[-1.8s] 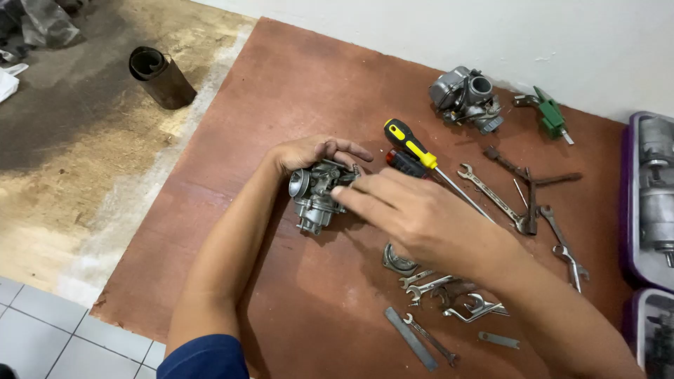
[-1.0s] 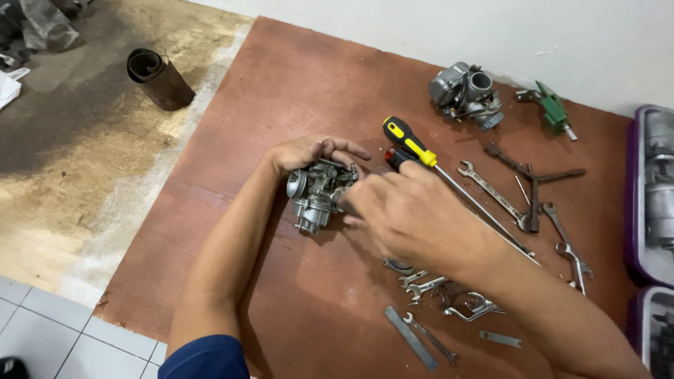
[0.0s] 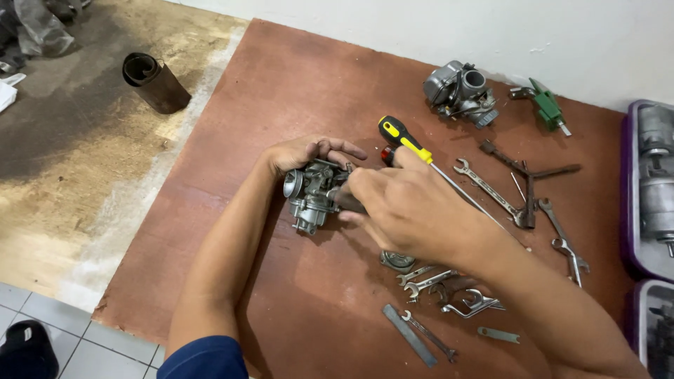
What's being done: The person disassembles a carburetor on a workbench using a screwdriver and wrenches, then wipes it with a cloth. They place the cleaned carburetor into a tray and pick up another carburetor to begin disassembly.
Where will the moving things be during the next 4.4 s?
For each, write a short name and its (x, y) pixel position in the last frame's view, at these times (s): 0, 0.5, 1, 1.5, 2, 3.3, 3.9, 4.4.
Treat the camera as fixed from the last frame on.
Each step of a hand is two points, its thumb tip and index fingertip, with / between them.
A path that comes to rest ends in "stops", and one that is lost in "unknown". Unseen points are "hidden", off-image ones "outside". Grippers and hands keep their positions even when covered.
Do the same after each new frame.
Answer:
right hand: (345, 213)/(358, 191) (343, 215)/(347, 191) (340, 217)/(351, 191) (352, 214)/(349, 185) (346, 220)/(347, 188) (343, 205)/(367, 190) (360, 190)/(367, 190) (350, 210)/(352, 205)

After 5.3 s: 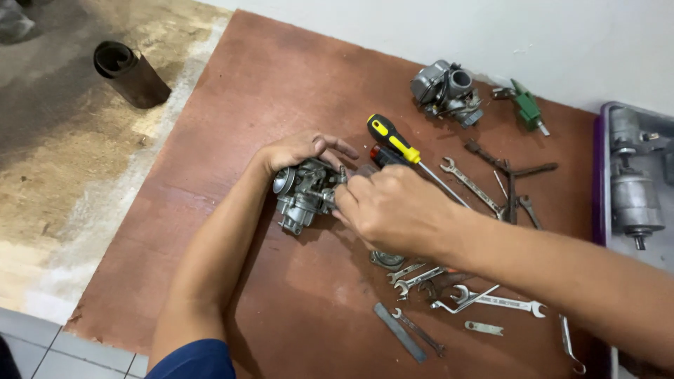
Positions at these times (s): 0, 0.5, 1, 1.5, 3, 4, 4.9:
left hand: (321, 136)/(354, 147) (317, 129)/(358, 149) (316, 126)/(358, 152) (314, 104)/(358, 143) (304, 127)/(357, 137) (322, 172)/(358, 152) (322, 174)/(357, 154)
right hand: (342, 209)/(345, 194) (400, 209)/(401, 188) (394, 216)/(398, 194) (333, 212)/(339, 154) (336, 194)/(327, 165) (347, 188)/(342, 175) (347, 189)/(353, 174)

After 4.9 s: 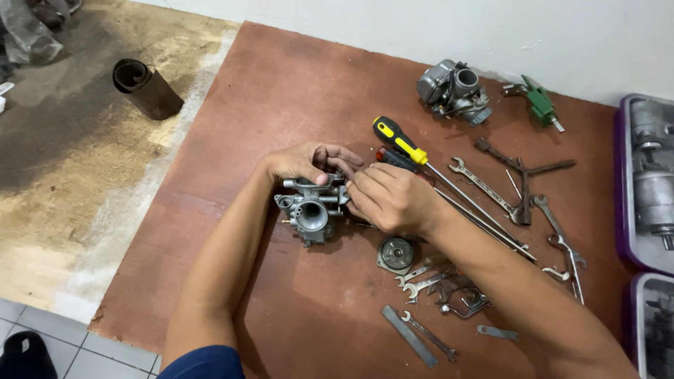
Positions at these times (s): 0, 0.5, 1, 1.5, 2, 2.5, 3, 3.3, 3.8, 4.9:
brown-handled screwdriver: hidden (391, 227) (399, 228) (396, 219) (395, 214) (384, 218) (375, 222) (372, 225) (370, 231) hidden
left hand: (321, 182)/(358, 160) (320, 182)/(359, 161) (319, 183)/(359, 163) (310, 186)/(358, 166) (303, 186)/(344, 166) (306, 187)/(345, 169) (319, 189)/(350, 176) (322, 192)/(349, 179) (322, 195)/(341, 175) (314, 191)/(347, 176)
right hand: (343, 198)/(349, 183) (399, 235)/(409, 218) (416, 241)/(420, 220) (403, 228)/(399, 207) (403, 224)/(396, 204) (393, 227)/(389, 207) (383, 230)/(377, 210) (383, 234)/(375, 215) (375, 240)/(370, 225) (349, 205)/(364, 201)

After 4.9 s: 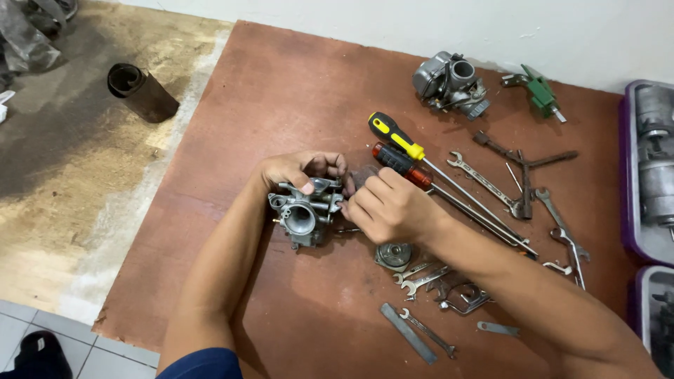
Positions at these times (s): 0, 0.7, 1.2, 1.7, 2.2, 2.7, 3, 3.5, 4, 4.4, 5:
silver carburetor body: (304, 212) (306, 211) (308, 211) (306, 210) (309, 188) (307, 178) (321, 167) (325, 169) (331, 169) (332, 169) (296, 221)
left hand: (308, 191)/(342, 175) (311, 187)/(343, 172) (298, 116)/(357, 155) (293, 108)/(353, 146) (291, 108)/(352, 146) (289, 108)/(348, 140) (291, 109)/(338, 140) (295, 110)/(337, 133) (285, 107)/(343, 129) (282, 111)/(338, 128) (261, 112)/(336, 141)
right hand: (342, 205)/(359, 200) (341, 212)/(348, 183) (334, 217)/(337, 191) (332, 226)/(326, 201) (333, 200)/(326, 171) (335, 186)/(324, 152) (343, 168)/(334, 139) (332, 195)/(333, 141) (344, 189)/(348, 138) (344, 186)/(351, 137) (318, 234)/(309, 189)

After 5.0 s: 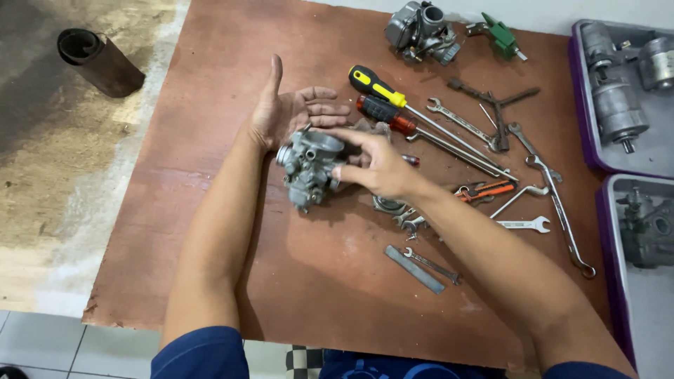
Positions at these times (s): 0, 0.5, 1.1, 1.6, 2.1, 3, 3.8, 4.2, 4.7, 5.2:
silver carburetor body: (312, 168) (307, 197) (298, 179) (289, 171) (297, 168) (297, 168) (288, 172) (282, 172) (283, 170) (285, 161)
round metal carburetor cover: (389, 203) (389, 203) (389, 203) (389, 203) (389, 203) (379, 191) (333, 159) (328, 154) (323, 146) (331, 137)
left hand: (270, 61)/(337, 93) (265, 61)/(333, 94) (268, 60)/(334, 93) (288, 101)/(336, 104) (295, 97)/(335, 108) (304, 102)/(341, 112) (308, 103)/(341, 114) (309, 103)/(338, 114) (277, 80)/(312, 86) (269, 88)/(323, 98)
right hand: (338, 173)/(323, 134) (336, 217)/(318, 161) (337, 188)/(319, 178) (328, 172)/(315, 164) (389, 171)/(376, 168) (382, 206)/(373, 172) (334, 178)/(284, 158) (331, 169)/(281, 154) (329, 167)/(278, 142) (332, 158)/(285, 131)

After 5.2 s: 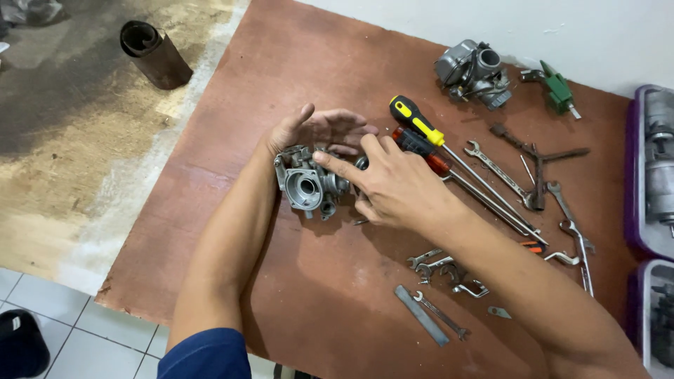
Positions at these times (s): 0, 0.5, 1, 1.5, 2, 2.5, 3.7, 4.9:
silver carburetor body: (312, 181) (340, 150) (342, 149) (339, 152) (337, 155) stops
round metal carburetor cover: (362, 164) (390, 159) (400, 141) (364, 137) (352, 148) (357, 148) (350, 150) (348, 153)
left hand: (309, 106)/(361, 120) (310, 113)/(349, 114) (319, 119)/(349, 115) (322, 121)/(350, 117) (318, 125)/(345, 120) (316, 125)/(344, 120) (317, 130)/(348, 124) (320, 133)/(351, 124)
right hand: (360, 185)/(317, 152) (388, 176)/(367, 125) (397, 157)/(385, 114) (371, 146)/(364, 122) (354, 155)/(348, 124) (368, 163)/(359, 124) (347, 169)/(358, 129) (347, 171)/(349, 128)

